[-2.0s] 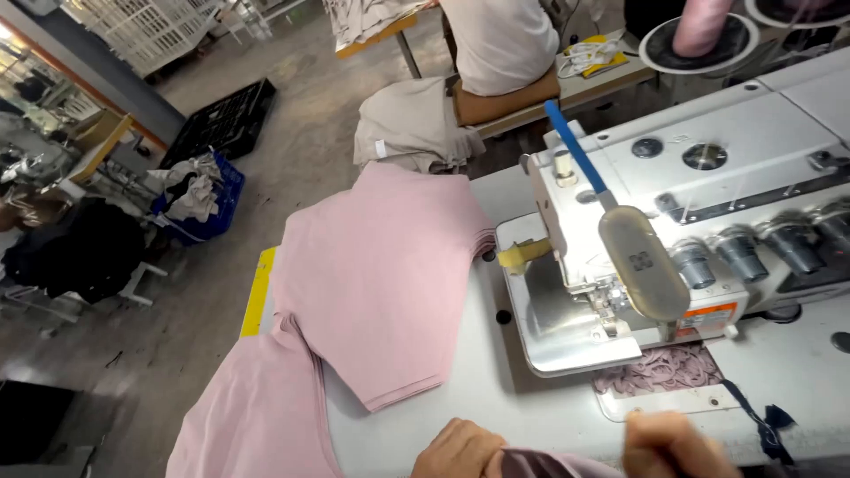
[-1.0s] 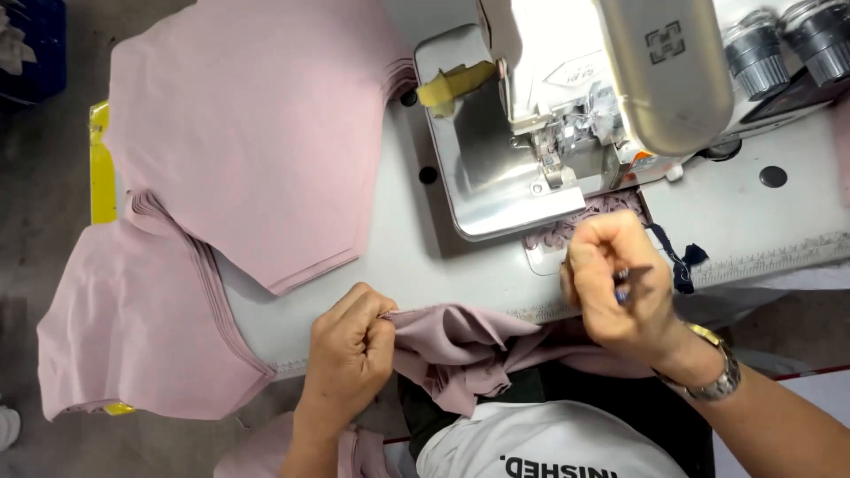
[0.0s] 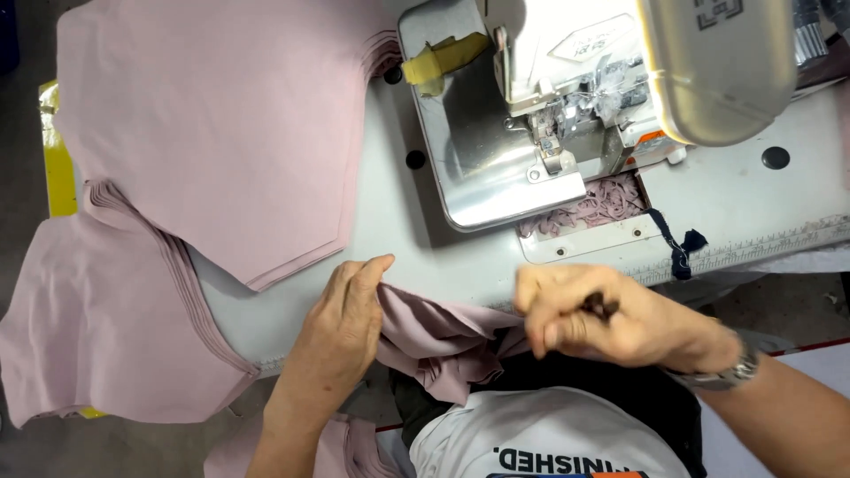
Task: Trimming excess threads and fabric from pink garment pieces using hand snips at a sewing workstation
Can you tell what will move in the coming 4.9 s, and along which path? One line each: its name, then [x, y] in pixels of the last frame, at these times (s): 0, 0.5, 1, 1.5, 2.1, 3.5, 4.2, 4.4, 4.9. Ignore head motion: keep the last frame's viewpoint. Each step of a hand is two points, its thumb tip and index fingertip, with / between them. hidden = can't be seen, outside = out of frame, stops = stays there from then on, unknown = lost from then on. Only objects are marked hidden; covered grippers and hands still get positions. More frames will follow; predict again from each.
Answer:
black and blue thread snips: [599, 307] [604, 222] [629, 225] [643, 233] [840, 224] [494, 257] [499, 260] [481, 252] [493, 300]
sewn pink garment: [449, 343] [454, 331] [458, 330] [453, 331] [437, 333] [371, 308] [371, 303] [359, 299] [404, 356]
left hand: [361, 299]/[390, 260] [362, 312]/[386, 294] [382, 323]/[404, 294] [370, 297]/[382, 290] [333, 308]/[324, 285] unknown
right hand: [536, 340]/[537, 358] [538, 222]/[528, 247] [579, 205]/[560, 229] [590, 210]/[573, 234] [838, 160]/[789, 175] [460, 254]/[459, 262] [462, 259]/[458, 253] [448, 262]/[443, 252] [454, 301]/[452, 302]

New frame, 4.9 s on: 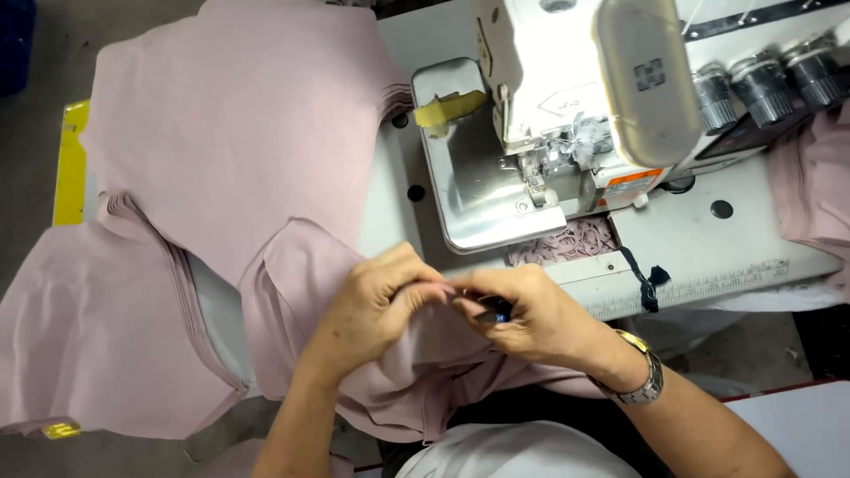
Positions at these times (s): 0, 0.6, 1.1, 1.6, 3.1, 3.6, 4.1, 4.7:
black and blue thread snips: [494, 308] [542, 270] [515, 282] [514, 274] [506, 276] [505, 275] [507, 283] [552, 246]
sewn pink garment: [412, 356] [443, 343] [452, 334] [464, 337] [469, 344] [473, 350] [474, 359] [491, 347]
left hand: [445, 292]/[453, 285] [463, 274]/[471, 276] [467, 253]/[476, 252] [486, 249]/[491, 244] [474, 262]/[478, 263] [477, 266]/[481, 267] [493, 288]/[495, 282] [488, 292]/[497, 284]
right hand: [459, 309]/[457, 309] [490, 277]/[486, 279] [523, 288]/[507, 289] [501, 268]/[483, 255] [496, 275]/[487, 282] [500, 277]/[493, 287] [503, 284]/[502, 305] [531, 266]/[536, 293]

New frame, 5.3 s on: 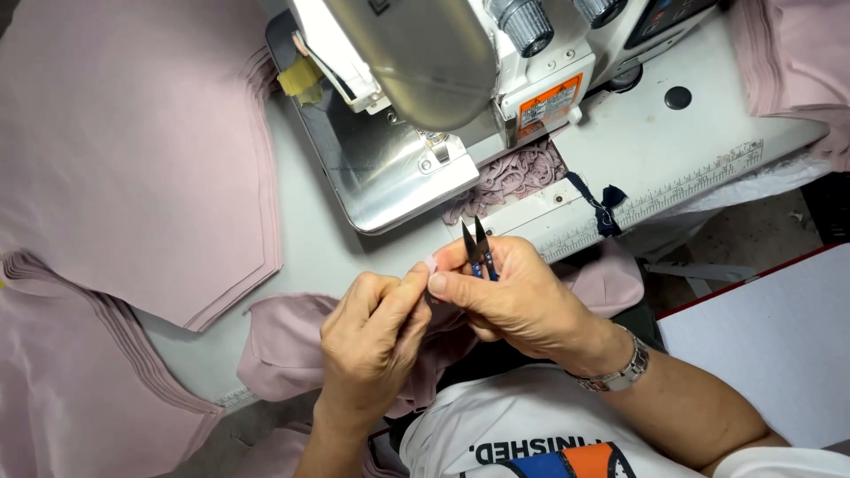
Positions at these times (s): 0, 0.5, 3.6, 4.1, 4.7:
sewn pink garment: [432, 356] [427, 360] hidden hidden [478, 252]
right hand: [436, 278]/[437, 275] [448, 289]/[450, 289] unknown

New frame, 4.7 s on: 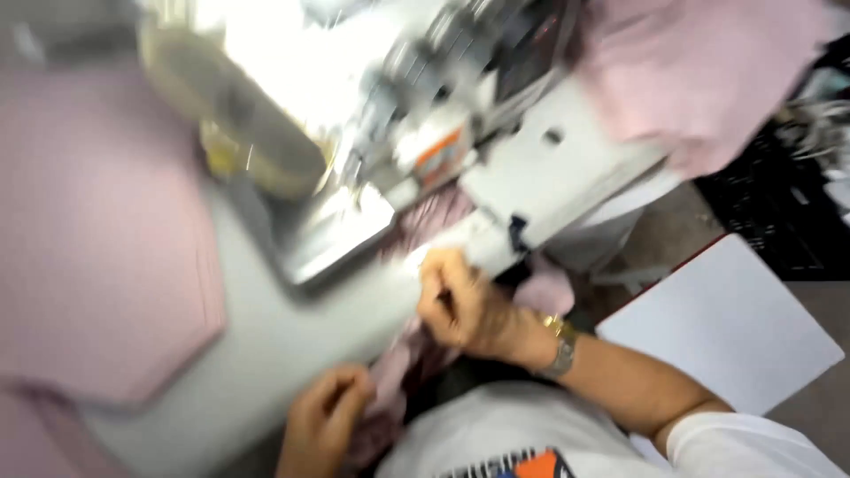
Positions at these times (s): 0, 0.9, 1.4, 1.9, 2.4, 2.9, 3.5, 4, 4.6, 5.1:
black and blue thread snips: hidden [396, 387] [433, 345] [422, 373] [419, 387] [445, 355] [441, 461] [438, 444] [474, 379] [371, 456]
sewn pink garment: [396, 372] [376, 473] [389, 466] [400, 464] [398, 455] [399, 451] [396, 454] [389, 459] outside outside
left hand: [366, 386]/[372, 393] [396, 462]/[403, 455] outside/[383, 476] [416, 475]/[403, 431] [412, 451]/[416, 448] [387, 474]/outside outside outside outside outside
right hand: [426, 283]/[429, 290] [371, 394]/[378, 398] [398, 350]/[412, 360] [389, 375]/[400, 382] [392, 382]/[401, 383] [415, 352]/[425, 355] [432, 470]/[456, 444] [419, 458]/[452, 433] [448, 401]/[480, 382] outside

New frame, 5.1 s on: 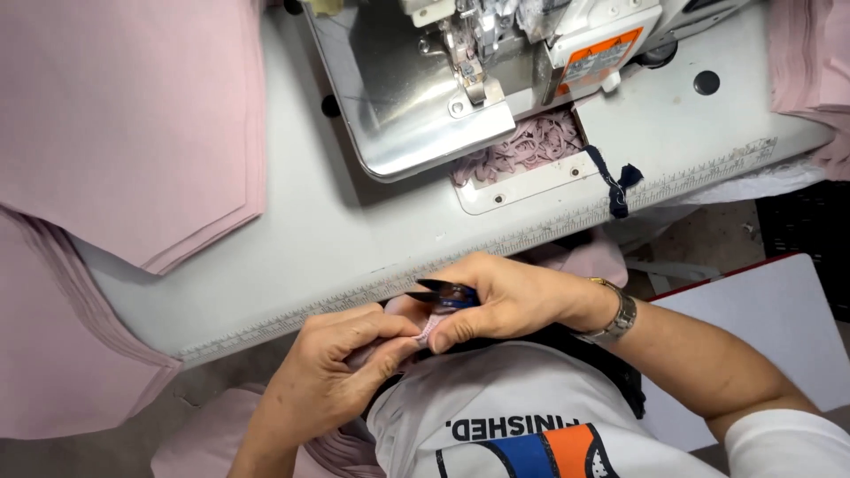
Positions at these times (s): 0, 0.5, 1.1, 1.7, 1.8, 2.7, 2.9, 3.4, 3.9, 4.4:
black and blue thread snips: [449, 295] [536, 166] [613, 147] [468, 195] [469, 195] [477, 195] [476, 199] [485, 205] [485, 206] [495, 165]
sewn pink garment: [414, 323] [426, 293] [444, 266] [424, 289] [425, 290] [428, 284] [428, 290] [431, 291] [432, 290] [445, 280]
left hand: [414, 345]/[420, 338] [399, 194]/[407, 215] [427, 170]/[432, 170] [416, 181]/[432, 175] [416, 181]/[430, 176] [418, 185]/[429, 176] [422, 192]/[428, 192] [428, 191]/[434, 191] [428, 181]/[444, 187] [433, 147]/[446, 163]
right hand: [435, 342]/[410, 312] [484, 208]/[488, 213] [621, 129]/[591, 134] [456, 211]/[432, 191] [457, 209]/[433, 188] [455, 198]/[433, 183] [455, 200]/[447, 203] [460, 203]/[442, 202] [459, 207]/[442, 197] [481, 171]/[459, 165]

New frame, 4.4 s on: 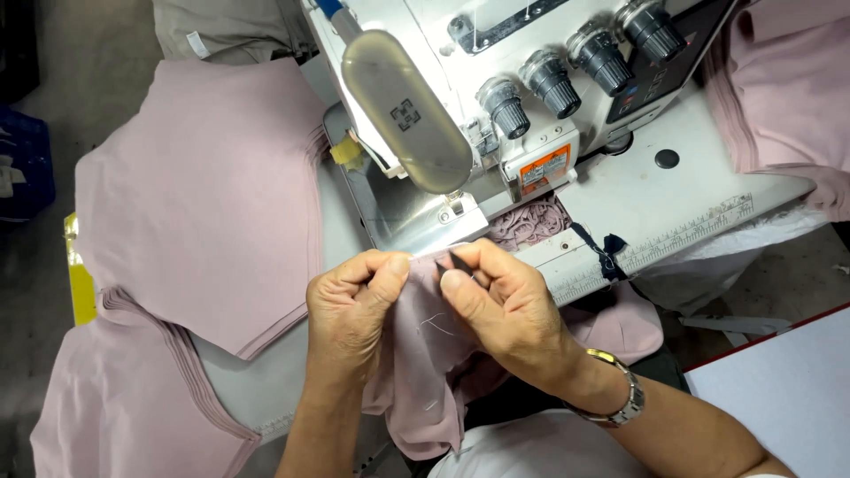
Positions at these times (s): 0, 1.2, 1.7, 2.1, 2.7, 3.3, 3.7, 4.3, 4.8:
black and blue thread snips: [456, 268] [454, 283] [455, 283] [458, 283] [461, 284] [487, 265] [506, 274] [457, 288] [457, 285]
left hand: [410, 261]/[421, 270] [401, 273]/[416, 273] [402, 274]/[417, 274] [410, 277]/[417, 279] [408, 274]/[421, 280] [414, 300]/[426, 297] [407, 286]/[418, 281] stops
right hand: [445, 274]/[431, 270] [437, 291]/[423, 277] [437, 291]/[423, 278] [437, 288]/[423, 276] [443, 291]/[428, 283] [448, 275]/[454, 286] [471, 277]/[459, 260] [438, 299]/[425, 280] [437, 294]/[424, 283]

